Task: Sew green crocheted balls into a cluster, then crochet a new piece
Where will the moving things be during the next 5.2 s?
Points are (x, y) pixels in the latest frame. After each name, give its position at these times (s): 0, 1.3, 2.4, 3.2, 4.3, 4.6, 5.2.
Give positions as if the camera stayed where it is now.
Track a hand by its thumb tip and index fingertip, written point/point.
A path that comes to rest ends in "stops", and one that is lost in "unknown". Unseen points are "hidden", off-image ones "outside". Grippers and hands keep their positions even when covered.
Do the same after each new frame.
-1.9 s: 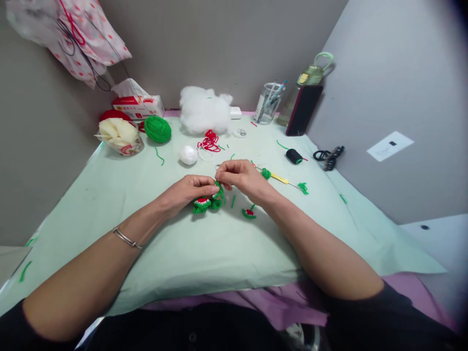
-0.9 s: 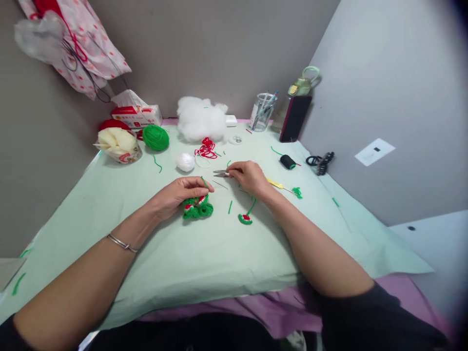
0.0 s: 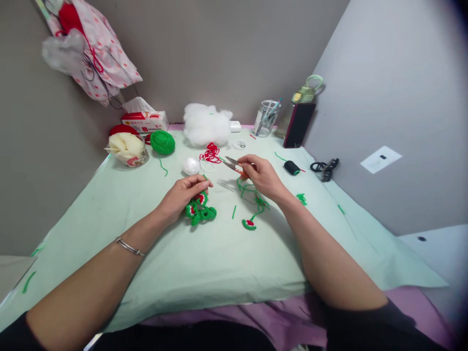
green and red crocheted cluster: (200, 210) (196, 213) (196, 227) stops
orange thread snips: (236, 166) (213, 191) (224, 169) stops
sewing needle with green yarn: (205, 177) (202, 176) (200, 183) (194, 168) (217, 173) (214, 176) (210, 178)
left hand: (212, 182)/(210, 187) (210, 179)/(207, 184) (206, 181)/(204, 183) (195, 166)/(200, 180) (209, 182)/(217, 175) (211, 187)/(218, 172) (208, 186)/(215, 168)
right hand: (243, 165)/(235, 166) (210, 193)/(214, 197) (254, 177)/(255, 177) (219, 181)/(219, 185) (221, 173)/(222, 172) (215, 178)/(218, 179) (216, 181)/(209, 183)

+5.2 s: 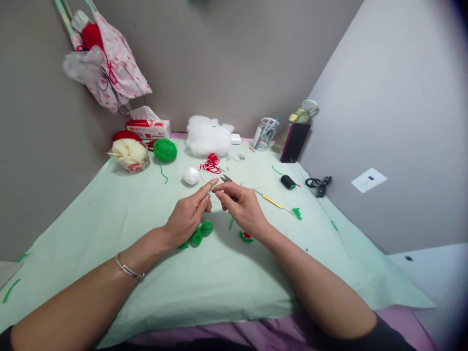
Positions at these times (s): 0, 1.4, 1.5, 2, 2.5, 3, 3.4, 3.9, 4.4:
left hand: (210, 197)/(217, 179) (210, 200)/(216, 185) (211, 201)/(216, 185) (213, 204)/(217, 188) (212, 206)/(217, 190) (212, 206)/(217, 191) (212, 207)/(217, 193) (210, 198)/(216, 197) (209, 193)/(208, 193)
right hand: (218, 193)/(210, 194) (218, 196)/(212, 197) (218, 196)/(212, 198) (217, 196)/(215, 201) (218, 196)/(217, 202) (217, 197)/(218, 202) (217, 198)/(219, 203) (217, 196)/(218, 202) (213, 200)/(212, 203)

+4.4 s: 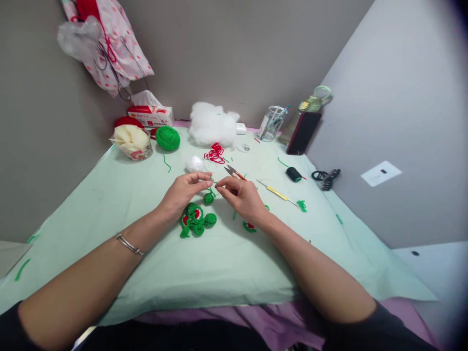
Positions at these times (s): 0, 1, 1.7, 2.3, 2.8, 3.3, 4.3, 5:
green and red crocheted cluster: (196, 220) (196, 220) (196, 220) (196, 220) (196, 220) (196, 220) (204, 212) (211, 201)
sewing needle with green yarn: (214, 182) (206, 178) (201, 185) (215, 183) (230, 173) (233, 172) (227, 172) (228, 174)
small green crocheted ball: (209, 198) (209, 198) (209, 196) (204, 199) (215, 200) (214, 202) (227, 199) (227, 199)
left hand: (214, 182)/(213, 182) (215, 180)/(208, 182) (209, 178)/(204, 182) (212, 181)/(212, 184) (223, 188)/(223, 185) (221, 183)/(224, 186) (217, 199)/(213, 206) (221, 189)/(222, 194)
right hand: (218, 189)/(216, 192) (225, 183)/(222, 186) (224, 183)/(223, 188) (220, 186)/(221, 192) (231, 173)/(231, 178) (233, 171)/(235, 175) (234, 174)/(227, 172) (227, 171)/(234, 187)

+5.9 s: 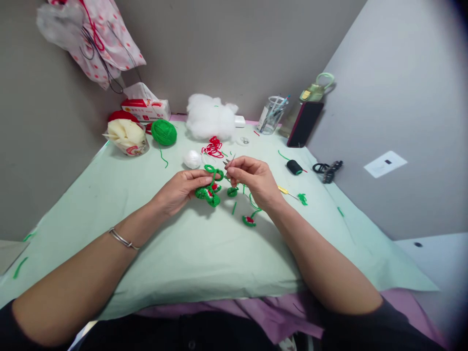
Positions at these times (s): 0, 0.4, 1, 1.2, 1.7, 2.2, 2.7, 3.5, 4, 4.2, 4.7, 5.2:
green and red crocheted cluster: (210, 188) (210, 187) (212, 189) (211, 189) (211, 189) (211, 189) (211, 189) (212, 190) (212, 188) (211, 195) (215, 204) (214, 214)
sewing needle with green yarn: (224, 172) (221, 173) (220, 174) (219, 174) (218, 175) (218, 176) (218, 177) (217, 175) (213, 173) (216, 175) (213, 183) (224, 187)
left hand: (218, 178)/(220, 176) (216, 176)/(215, 177) (217, 178)/(213, 181) (216, 177)/(211, 182) (217, 178)/(213, 182) (217, 177)/(212, 182) (216, 179)/(212, 181) (217, 179)/(213, 176) (217, 177)/(213, 171) (220, 182)/(216, 174) (225, 193)/(229, 179) (229, 197)/(223, 201)
right hand: (226, 169)/(228, 169) (222, 173)/(223, 174) (219, 175)/(221, 177) (221, 176)/(222, 177) (220, 177)/(220, 179) (221, 177)/(220, 180) (223, 176)/(219, 182) (219, 176)/(217, 179) (221, 172)/(225, 187) (229, 166)/(220, 169) (221, 190)/(212, 193) (226, 188)/(228, 190)

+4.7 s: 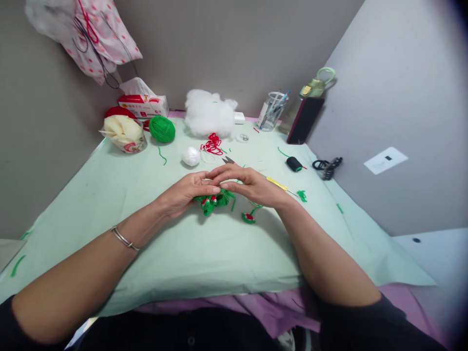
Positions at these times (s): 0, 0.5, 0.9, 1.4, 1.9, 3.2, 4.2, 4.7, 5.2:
green and red crocheted cluster: (214, 201) (213, 211) (214, 205) (217, 208) (216, 204) (213, 189) (207, 181) (208, 183) (210, 187)
sewing needle with green yarn: (211, 179) (223, 184) (236, 162) (238, 159) (241, 154) (241, 149) (218, 172) stops
left hand: (224, 190)/(228, 176) (228, 193)/(223, 197) (226, 191)/(222, 197) (226, 194)/(224, 201) (218, 214)/(226, 187) (220, 179)/(222, 179) (205, 157)/(211, 166) (209, 162)/(213, 160) (213, 170)/(214, 168)
right hand: (220, 186)/(211, 190) (225, 185)/(227, 187) (236, 161)/(237, 166) (238, 157)/(239, 157) (240, 156)/(239, 151) (241, 154)/(241, 155) (225, 171)/(222, 175) (222, 173)/(222, 176) (220, 176)/(221, 175)

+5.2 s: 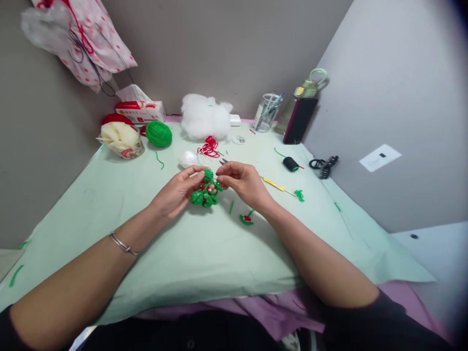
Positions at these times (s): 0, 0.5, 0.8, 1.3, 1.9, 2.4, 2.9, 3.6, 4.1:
green and red crocheted cluster: (206, 190) (206, 199) (208, 200) (204, 189) (200, 189) (201, 189) (205, 188) (202, 186) (205, 188)
sewing needle with green yarn: (216, 175) (213, 176) (227, 161) (229, 160) (215, 177) stops
left hand: (209, 173)/(210, 172) (216, 179)/(211, 183) (220, 184)/(214, 185) (208, 170)/(207, 177) (206, 168)/(204, 176) (209, 171)/(206, 174) (213, 180)/(209, 172) (210, 174)/(207, 168) (213, 177)/(211, 172)
right hand: (216, 179)/(217, 178) (217, 179)/(214, 183) (230, 157)/(233, 164) (230, 158)/(234, 163) (221, 179)/(221, 183) (225, 183)/(222, 187) (216, 181)/(217, 184) (219, 179)/(213, 178) (213, 179)/(218, 180)

